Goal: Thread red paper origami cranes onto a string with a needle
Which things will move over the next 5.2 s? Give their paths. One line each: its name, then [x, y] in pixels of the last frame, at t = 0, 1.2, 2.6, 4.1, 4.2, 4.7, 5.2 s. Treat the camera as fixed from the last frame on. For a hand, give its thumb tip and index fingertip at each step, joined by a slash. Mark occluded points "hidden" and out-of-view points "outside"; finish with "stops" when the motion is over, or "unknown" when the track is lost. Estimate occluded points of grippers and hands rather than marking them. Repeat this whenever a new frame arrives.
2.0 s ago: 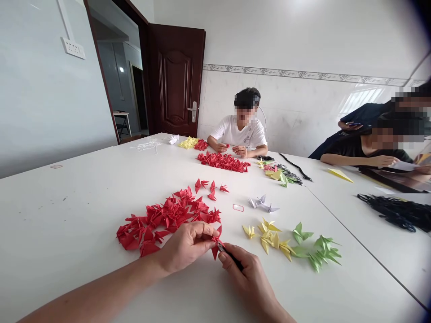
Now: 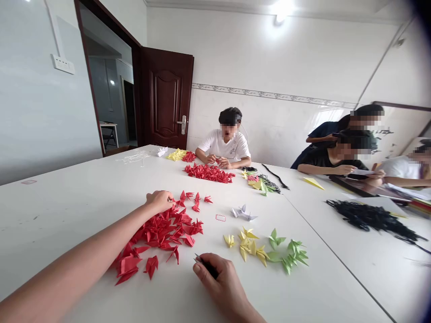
small black-handled pointed tool: [207, 266] [211, 264] [215, 265] [213, 265] [215, 267] [212, 265] [212, 265]
red paper crane: [172, 200] [189, 197] stops
red paper crane: hidden [179, 216] [191, 248] [184, 250] [183, 248] [173, 193] [175, 199]
red paper crane: hidden hidden [203, 259] [195, 263] stops
left hand: [174, 203]/[173, 204] [179, 220]/[181, 223] [190, 250]/[199, 246] [187, 254]/[200, 247] [186, 253]/[199, 244] [172, 198]/[178, 189] [178, 196]/[179, 192]
right hand: [198, 263]/[195, 269] [199, 262]/[198, 265] [202, 259]/[201, 255] [201, 268]/[204, 260] [200, 271]/[203, 264] [198, 263]/[199, 267] [199, 260]/[200, 268]

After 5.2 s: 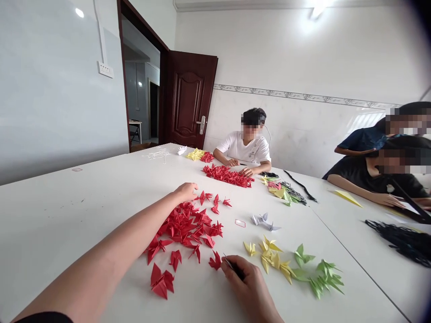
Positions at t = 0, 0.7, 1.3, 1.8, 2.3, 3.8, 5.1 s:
small black-handled pointed tool: [235, 268] [240, 261] [241, 260] [241, 267] [243, 271] [234, 270] [233, 265]
red paper crane: [215, 261] [217, 259] [218, 243] [222, 255] [223, 261] [219, 258] [204, 219]
left hand: [198, 194]/[199, 189] [213, 262]/[207, 269] [208, 246]/[212, 254] [211, 256]/[214, 264] [211, 261]/[224, 264] [218, 260]/[222, 257] [204, 223]/[206, 214]
right hand: [223, 260]/[221, 268] [228, 256]/[225, 261] [233, 258]/[230, 251] [230, 261]/[229, 260] [229, 262]/[233, 275] [224, 268]/[220, 270] [227, 264]/[226, 278]

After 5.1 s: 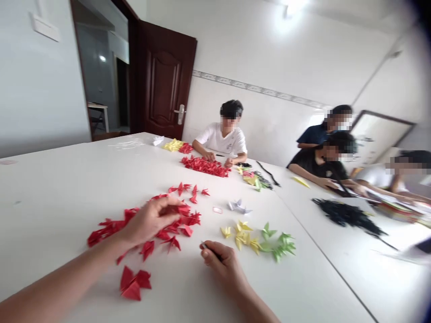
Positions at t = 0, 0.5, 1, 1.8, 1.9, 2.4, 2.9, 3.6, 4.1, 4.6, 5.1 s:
small black-handled pointed tool: [211, 250] [212, 247] [213, 250] [213, 247] [213, 247] [213, 246] [213, 245] [213, 250] [213, 249] [214, 252] [203, 258]
red paper crane: [183, 210] [163, 178] [168, 186] [162, 185] [162, 185] [167, 187] stops
red paper crane: hidden hidden hidden hidden hidden [185, 200] [184, 232] [186, 248] [183, 253] [182, 244] [184, 251]
left hand: [183, 214]/[185, 205] [166, 181]/[163, 179] [167, 191]/[165, 192] [167, 191]/[167, 189] [168, 191]/[167, 189] [189, 205]/[187, 200] [188, 224]/[175, 240] [186, 247]/[189, 244] [187, 257]/[193, 257] [181, 245]/[193, 227] [184, 251]/[197, 238]
right hand: [206, 250]/[205, 263] [204, 249]/[214, 261] [205, 247]/[205, 259] [204, 246]/[205, 261] [204, 246]/[204, 260] [204, 245]/[201, 255] [203, 244]/[199, 249] [204, 248]/[200, 247] [203, 248]/[203, 244] [203, 249]/[204, 242] [195, 257]/[192, 255]

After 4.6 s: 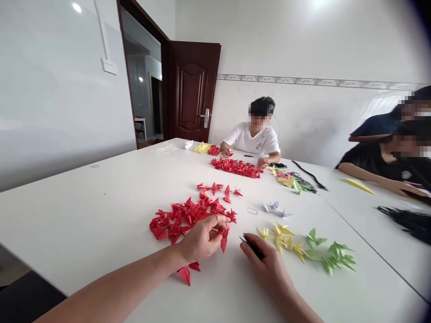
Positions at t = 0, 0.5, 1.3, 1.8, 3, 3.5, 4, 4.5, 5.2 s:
small black-handled pointed tool: [253, 248] [242, 252] [244, 249] [245, 249] hidden [213, 254] [234, 228] stops
red paper crane: [224, 236] [226, 241] [202, 188] [198, 183] [191, 186] stops
red paper crane: hidden hidden hidden hidden [214, 207] [210, 207] [220, 217] stops
red paper crane with spread wings: [185, 274] [185, 274] [185, 274] [185, 274] hidden [175, 280] stops
left hand: [222, 236]/[231, 222] [225, 243]/[236, 232] [201, 191]/[205, 184] [199, 187]/[202, 184] [214, 215]/[222, 210] [213, 213]/[219, 207] [218, 219]/[225, 214] [218, 222]/[226, 218] [218, 222]/[225, 220]
right hand: [242, 244]/[241, 238] [235, 250]/[231, 247] [236, 246]/[232, 242] [236, 246]/[232, 242] unknown

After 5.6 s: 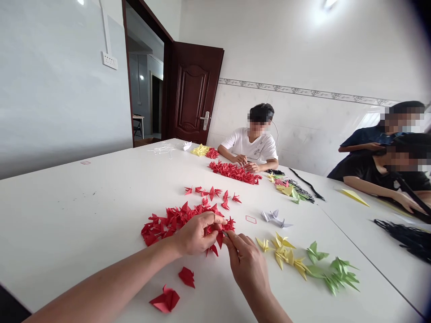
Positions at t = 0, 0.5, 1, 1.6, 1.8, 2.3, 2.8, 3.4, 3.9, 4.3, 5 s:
red paper crane: [220, 231] [174, 190] [183, 189] stops
red paper crane: hidden hidden hidden [185, 205] [186, 200] [215, 207] [221, 223] [188, 186] [178, 190] hidden hidden
left hand: [216, 233]/[226, 231] [173, 191]/[174, 185] [178, 189]/[180, 186] [184, 205]/[189, 202] [187, 198]/[192, 195] [214, 206]/[218, 201] [219, 221]/[225, 216] [194, 191]/[195, 187] [178, 190]/[180, 186] [188, 207]/[194, 208] [194, 199]/[200, 199]

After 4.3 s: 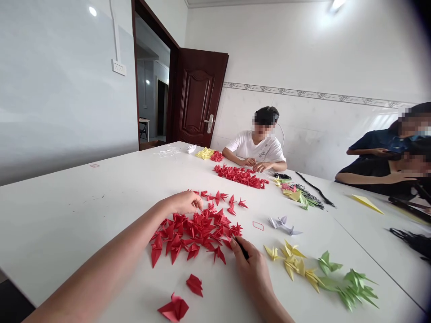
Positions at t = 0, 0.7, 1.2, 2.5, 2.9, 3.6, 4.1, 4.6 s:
red paper crane: [204, 214] [204, 208] [221, 215] [236, 232] [232, 226] [240, 230] [237, 227] [236, 228]
left hand: [195, 211]/[201, 213] [201, 203]/[207, 203] [219, 211]/[226, 210] [229, 228]/[229, 235] [228, 221]/[236, 221] [236, 232]/[244, 230] [236, 227]/[237, 223] [233, 232]/[238, 231]

